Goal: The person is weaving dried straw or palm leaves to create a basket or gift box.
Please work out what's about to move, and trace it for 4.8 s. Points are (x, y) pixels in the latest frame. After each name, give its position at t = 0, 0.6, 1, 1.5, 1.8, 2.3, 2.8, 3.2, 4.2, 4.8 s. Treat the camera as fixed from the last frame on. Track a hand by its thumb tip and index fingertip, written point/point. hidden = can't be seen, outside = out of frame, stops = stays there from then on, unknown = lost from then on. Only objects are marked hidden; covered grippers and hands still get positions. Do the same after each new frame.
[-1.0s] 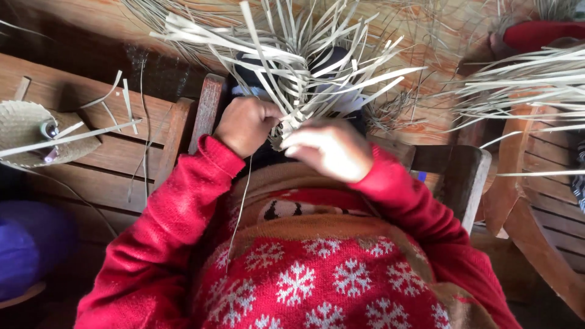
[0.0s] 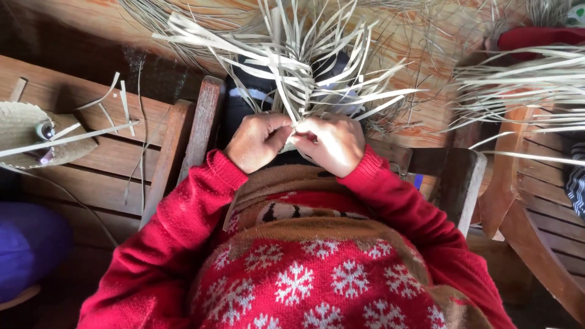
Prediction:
left hand: (291, 128)/(299, 132) (291, 134)/(295, 139) (289, 134)/(288, 145) (286, 129)/(289, 134) (286, 123)/(287, 133) (281, 118)/(285, 129) (286, 117)/(297, 118) (293, 116)/(298, 113) (291, 114)/(296, 113) (289, 112)/(295, 113)
right hand: (296, 136)/(298, 130) (303, 131)/(302, 140) (306, 127)/(302, 122) (321, 99)/(322, 101) (347, 113)/(350, 107) (294, 112)/(288, 111) (295, 110)/(292, 110) (297, 107)/(293, 108) (307, 118)/(309, 105) (306, 111)/(299, 112)

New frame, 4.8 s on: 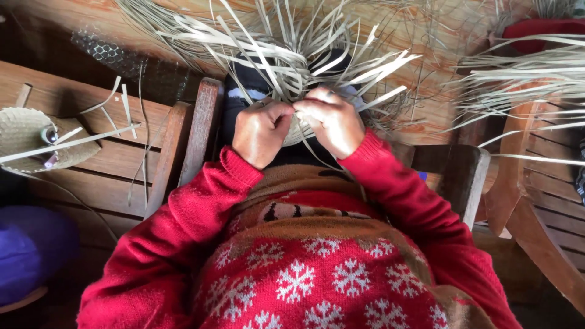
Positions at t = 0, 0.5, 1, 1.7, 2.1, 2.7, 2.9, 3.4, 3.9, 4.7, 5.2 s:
left hand: (287, 112)/(293, 113) (287, 119)/(286, 111) (291, 115)/(291, 113) (289, 117)/(290, 111) (289, 112)/(293, 111) (288, 114)/(291, 116) (290, 111)/(290, 113) (293, 112)/(291, 114) (296, 108)/(299, 101) (288, 104)/(291, 103) (283, 104)/(283, 104)
right hand: (303, 111)/(297, 112) (296, 111)/(292, 112) (293, 106)/(290, 106) (295, 128)/(297, 133) (312, 117)/(316, 120) (299, 117)/(296, 119) (310, 95)/(307, 88) (297, 98)/(293, 100) (297, 93)/(298, 89) (298, 123)/(299, 118) (299, 111)/(297, 110)

